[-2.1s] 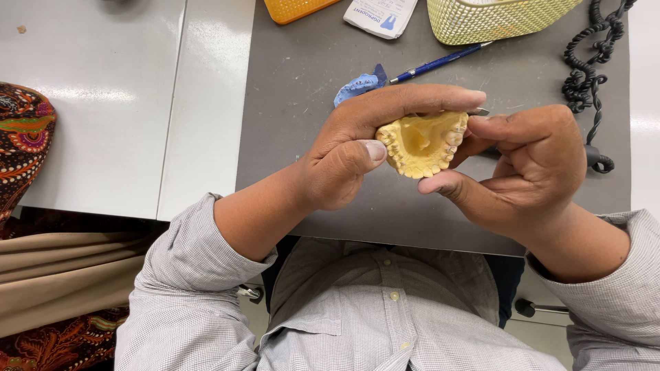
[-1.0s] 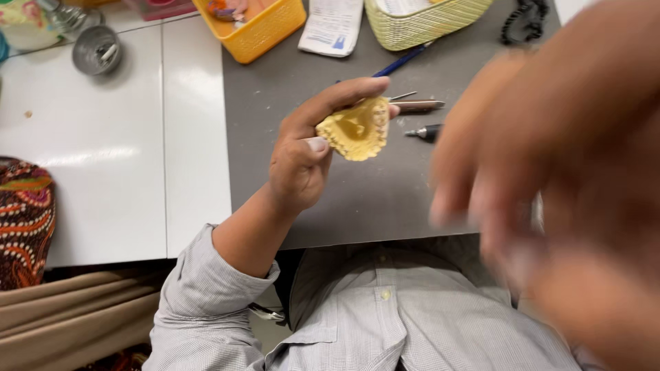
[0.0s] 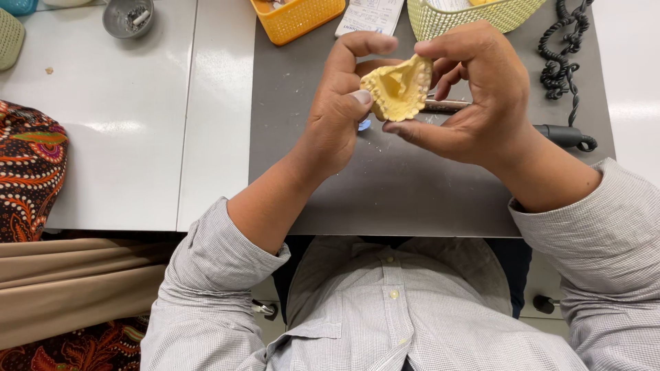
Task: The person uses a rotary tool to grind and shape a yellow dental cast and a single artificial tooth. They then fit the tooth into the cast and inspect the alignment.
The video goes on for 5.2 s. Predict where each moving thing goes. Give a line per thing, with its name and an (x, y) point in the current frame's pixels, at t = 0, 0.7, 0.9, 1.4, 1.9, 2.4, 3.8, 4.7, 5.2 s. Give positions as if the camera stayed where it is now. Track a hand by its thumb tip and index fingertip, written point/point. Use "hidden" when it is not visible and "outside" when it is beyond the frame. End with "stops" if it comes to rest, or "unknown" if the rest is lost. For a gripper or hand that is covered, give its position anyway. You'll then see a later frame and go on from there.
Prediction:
yellow dental cast: (397, 89) (413, 70) stops
small artificial tooth: (424, 78) (440, 67) stops
left hand: (368, 97)/(386, 45) (379, 72)/(395, 41) (379, 74)/(395, 41) stops
right hand: (394, 134)/(434, 60) (397, 117)/(456, 34) (400, 119)/(457, 37) (399, 120)/(456, 37) (401, 120)/(456, 37) (400, 120)/(457, 41) (400, 120)/(458, 39) (401, 124)/(456, 42) (402, 125)/(457, 44)

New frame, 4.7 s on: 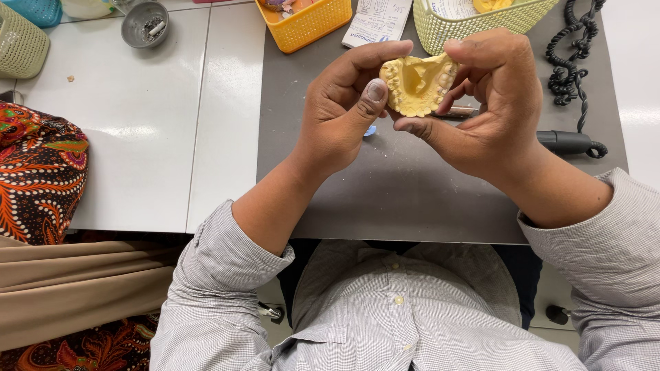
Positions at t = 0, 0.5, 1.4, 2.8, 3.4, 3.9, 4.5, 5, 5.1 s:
yellow dental cast: (418, 85) (417, 85) (430, 81) (407, 113) (406, 118) (426, 86) (431, 86) (426, 92) (422, 92)
small artificial tooth: (444, 79) (444, 81) (454, 59) (422, 138) (421, 144) (456, 75) (455, 64) (443, 68) (437, 69)
right hand: (404, 133)/(458, 53) (405, 134)/(458, 54) (426, 118)/(456, 25) (394, 160)/(436, 91) (389, 170)/(440, 92) (435, 115)/(488, 47) (459, 98)/(485, 55) (447, 105)/(462, 64) (443, 102)/(451, 63)

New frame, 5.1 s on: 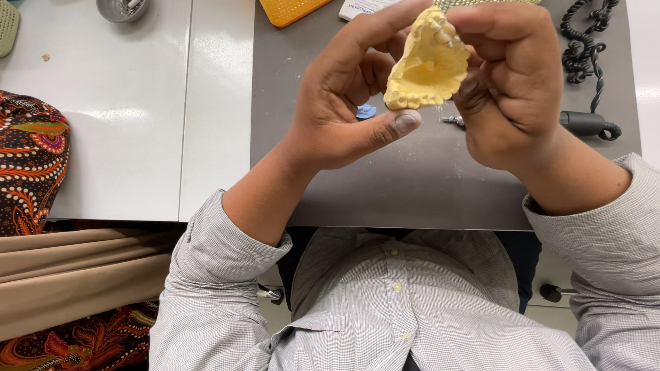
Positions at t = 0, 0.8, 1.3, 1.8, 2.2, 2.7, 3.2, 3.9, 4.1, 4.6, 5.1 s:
yellow dental cast: (427, 62) (411, 94) (406, 116) (394, 110) (394, 110) (394, 110) (394, 110) (394, 110) (394, 110) (394, 110) hidden
small artificial tooth: (444, 33) (419, 74) (438, 56) (429, 63) (419, 62) (405, 60) (414, 69) (405, 54) (414, 62) (416, 66) (421, 80)
black rotary tool: (572, 124) (572, 124) (572, 124) (572, 124) (572, 124) (572, 124) (572, 124) (572, 124) (497, 103) (606, 68) (651, 16)
left hand: (416, 124)/(401, 20) (419, 125)/(403, 60) (398, 126)/(414, 106) (415, 106)/(418, 64) (408, 77)/(406, 64) (391, 67)/(397, 61) (399, 77)/(410, 78) (392, 65)/(403, 69) (398, 75)/(413, 71) (409, 76)/(415, 75) (413, 92)/(415, 90)
right hand: (451, 73)/(461, 25) (426, 77)/(434, 66) (450, 42)/(450, 48) (432, 58)/(442, 56) (431, 65)/(427, 67) (430, 78)/(431, 69) (418, 77)/(428, 70) (492, 128)/(508, 73) (520, 141)/(533, 124) (646, 88)/(632, 82) outside

